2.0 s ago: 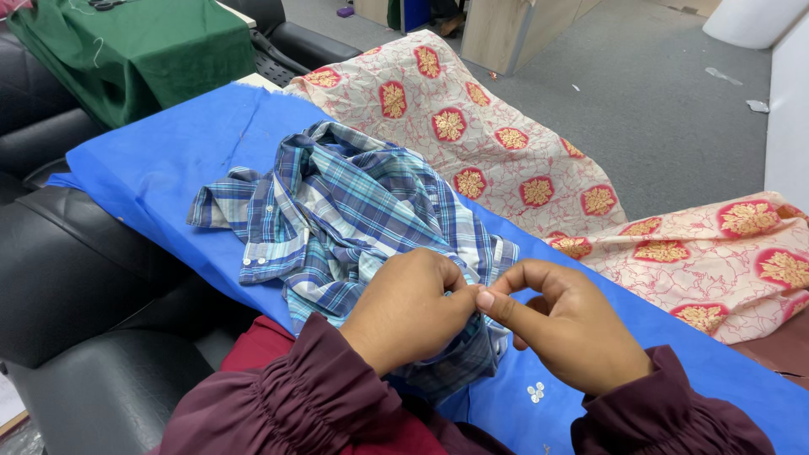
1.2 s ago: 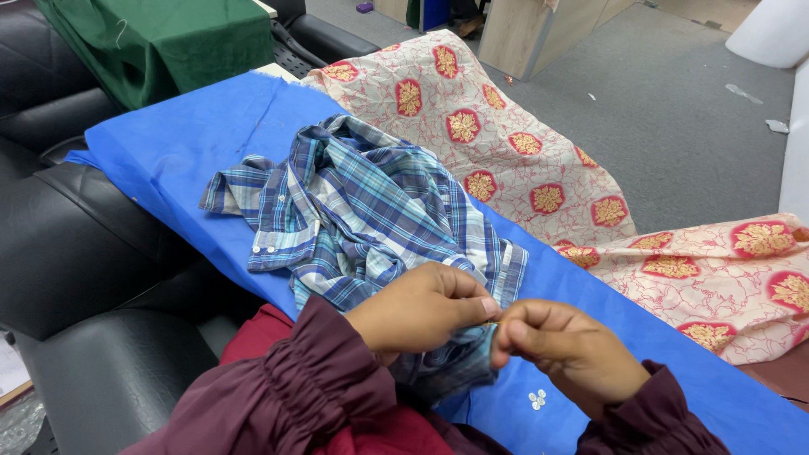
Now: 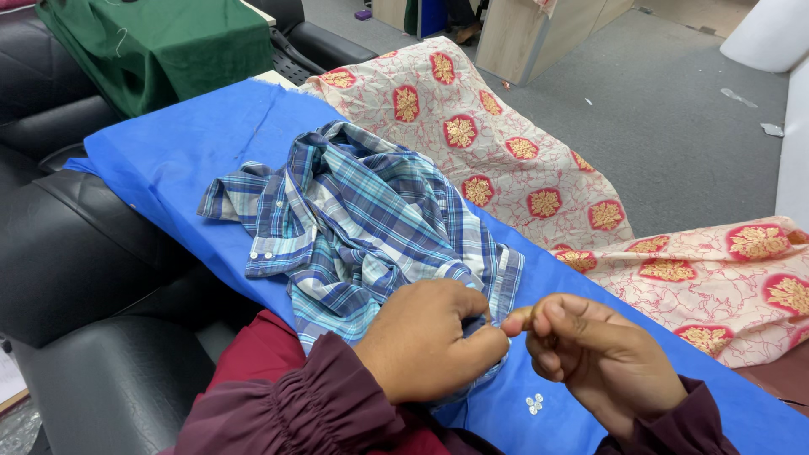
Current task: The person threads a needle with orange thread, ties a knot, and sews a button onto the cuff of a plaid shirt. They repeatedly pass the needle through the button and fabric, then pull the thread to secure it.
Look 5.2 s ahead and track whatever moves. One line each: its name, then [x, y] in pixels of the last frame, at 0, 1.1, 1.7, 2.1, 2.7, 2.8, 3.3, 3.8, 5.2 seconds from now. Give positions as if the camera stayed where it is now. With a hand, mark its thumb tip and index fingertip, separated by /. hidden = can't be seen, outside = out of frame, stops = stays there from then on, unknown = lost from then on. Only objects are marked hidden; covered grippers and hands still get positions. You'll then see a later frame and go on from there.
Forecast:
left hand: [497, 338]/[465, 338] [491, 337]/[482, 332] [500, 357]/[490, 349] [490, 379]/[471, 374] [472, 397]/[467, 384] [477, 391]/[471, 380] [500, 352]/[487, 367] [459, 319]/[441, 324] [549, 170]/[552, 190]
right hand: [560, 304]/[546, 332] [512, 338]/[501, 320] [513, 333]/[513, 356] [493, 350]/[520, 375] [470, 386]/[485, 380] [476, 375]/[490, 376] [517, 322]/[535, 353] [488, 360]/[503, 372] [586, 225]/[550, 226]

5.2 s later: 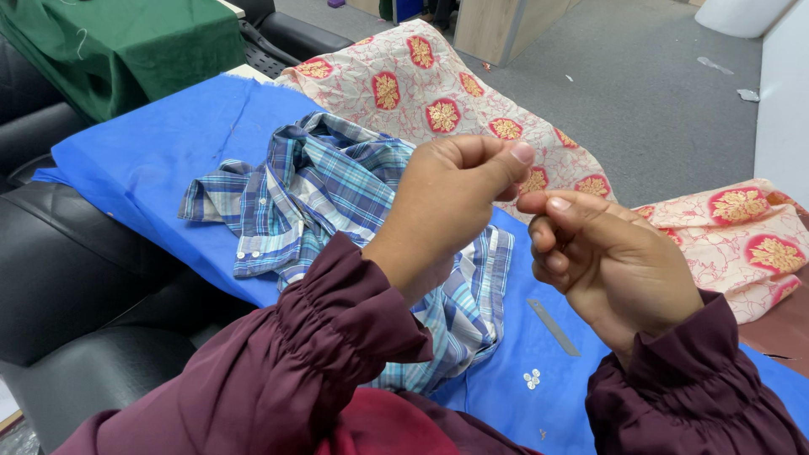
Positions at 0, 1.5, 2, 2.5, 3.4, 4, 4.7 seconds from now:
sewing needle: hidden [553, 199] [553, 207] [542, 218] [533, 213] [526, 215] [526, 259]
left hand: [526, 149]/[531, 170] [533, 170]/[528, 174] [486, 151]/[487, 159] [527, 199]/[524, 198] [528, 203]/[532, 187] [514, 176]/[518, 187] [359, 174]/[363, 176]
right hand: [566, 203]/[531, 206] [569, 216]/[559, 213] [573, 221]/[557, 222] [557, 230]/[551, 230] [551, 227]/[545, 224] [547, 230]/[540, 228] [534, 266]/[530, 267]

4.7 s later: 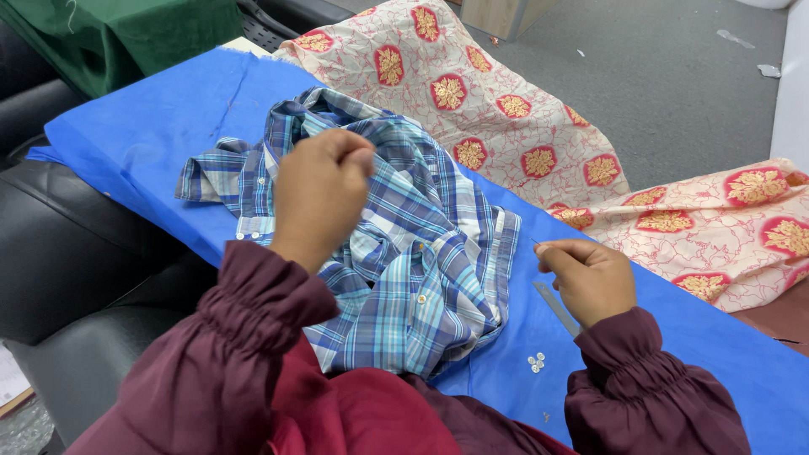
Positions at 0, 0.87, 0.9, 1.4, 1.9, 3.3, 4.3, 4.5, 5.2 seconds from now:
sewing needle: [536, 243] [558, 299] [559, 301] [568, 324] [556, 315] stops
orange thread spool: hidden hidden hidden hidden hidden [614, 258] [596, 205] [624, 194] [611, 230]
left hand: [361, 153]/[365, 156] [298, 264]/[285, 249] [307, 260]/[292, 246] [505, 318]/[493, 303] [521, 344]/[514, 320] [557, 269]/[543, 236] [537, 181]/[535, 197] [542, 176]/[553, 171] [575, 210]/[580, 200]
right hand: [543, 249]/[538, 250] [550, 324]/[555, 314] [549, 324]/[554, 315] [553, 339]/[561, 333] [645, 387]/[672, 369] [633, 247]/[608, 234] [640, 187]/[596, 184] [672, 182]/[620, 175] [646, 204]/[588, 202]

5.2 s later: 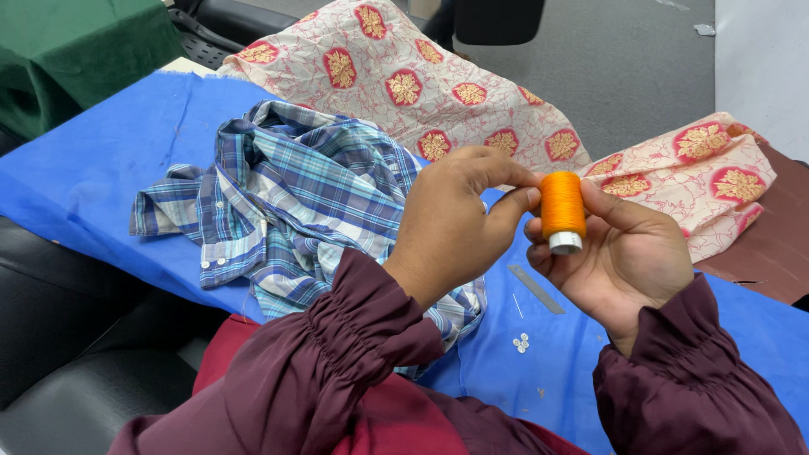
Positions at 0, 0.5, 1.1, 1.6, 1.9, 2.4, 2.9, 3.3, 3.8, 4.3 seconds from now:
orange thread spool: [562, 211] [587, 285] [668, 306] [627, 347] [636, 349] [680, 360] [698, 369] [731, 386] hidden hidden
strand of orange thread: hidden hidden hidden hidden hidden hidden hidden [524, 260] [508, 196] [509, 165]
left hand: [527, 196]/[530, 185] [457, 198]/[457, 208] [436, 226]/[437, 226] [370, 203]/[376, 210] [354, 189]/[363, 197] [334, 170]/[339, 174] [400, 183]/[399, 187] [511, 284]/[510, 277] [480, 197]/[474, 195] [447, 151]/[453, 178]
right hand: [593, 181]/[541, 185] [590, 257]/[565, 258] [689, 287]/[643, 276] [630, 329]/[614, 322] [640, 330]/[619, 326] [662, 361]/[683, 348] [681, 382]/[726, 358] [540, 272]/[516, 267] [551, 201]/[541, 212] [586, 156]/[574, 173]

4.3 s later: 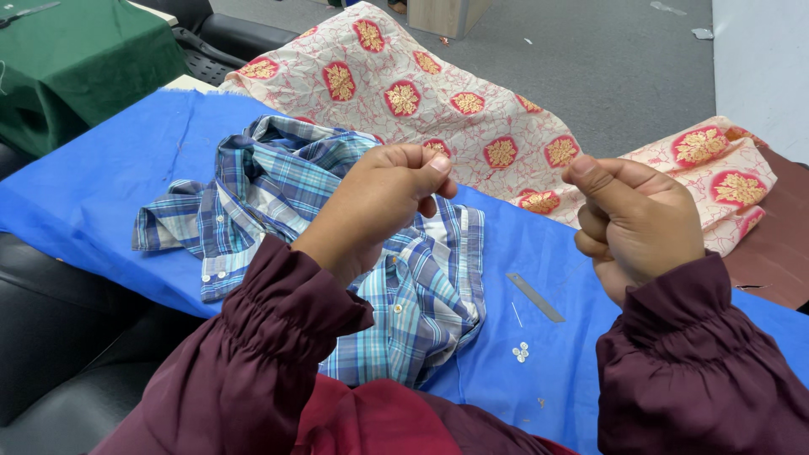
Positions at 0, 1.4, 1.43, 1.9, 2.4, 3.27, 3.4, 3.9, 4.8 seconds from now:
strand of orange thread: [508, 173] hidden hidden hidden hidden hidden hidden hidden [505, 202]
left hand: [447, 160]/[453, 187] [334, 145]/[331, 154] [333, 145]/[330, 155] [332, 152]/[330, 160] [307, 165]/[306, 167] [439, 185]/[452, 173] [453, 188]/[466, 177] [446, 151]/[444, 144] [482, 212]/[479, 223]
right hand: [582, 164]/[572, 180] [670, 197]/[656, 210] [672, 197]/[659, 210] [653, 222]/[658, 228] [711, 221]/[707, 230] [535, 161]/[481, 175] [520, 150]/[470, 186] [534, 178]/[525, 189] [535, 217]/[525, 224]

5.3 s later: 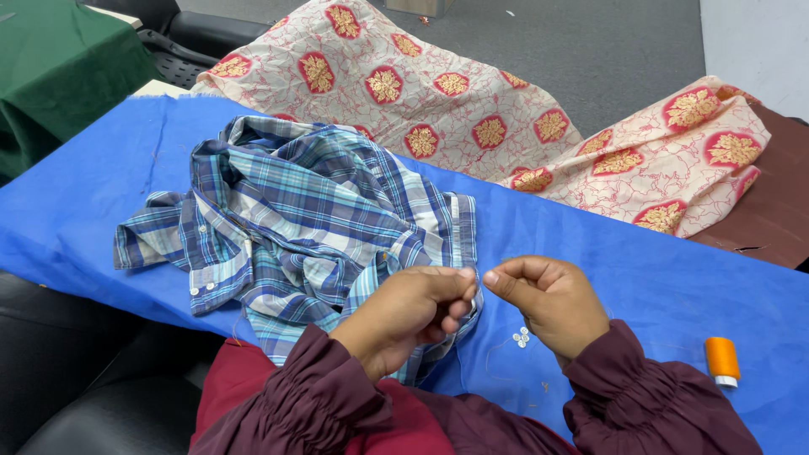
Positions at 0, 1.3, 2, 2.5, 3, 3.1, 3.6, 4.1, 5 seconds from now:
metal cutter blade: hidden [527, 278] [533, 257] [454, 226] [455, 199] [451, 172] [453, 163] [453, 163] [456, 157]
left hand: [469, 278]/[467, 301] [405, 145]/[422, 145] [370, 99]/[396, 100] [372, 96]/[391, 105] [406, 134]/[419, 137] [409, 142]/[422, 143] [426, 176]/[437, 184] [339, 137]/[371, 144] [432, 159]/[451, 170]
right hand: [492, 277]/[488, 281] [539, 298]/[548, 294] [538, 263]/[536, 273] [479, 233]/[466, 247] [479, 200]/[464, 213] [483, 193]/[460, 206] [490, 180]/[463, 197] [490, 180]/[466, 196] [494, 194]/[457, 192]

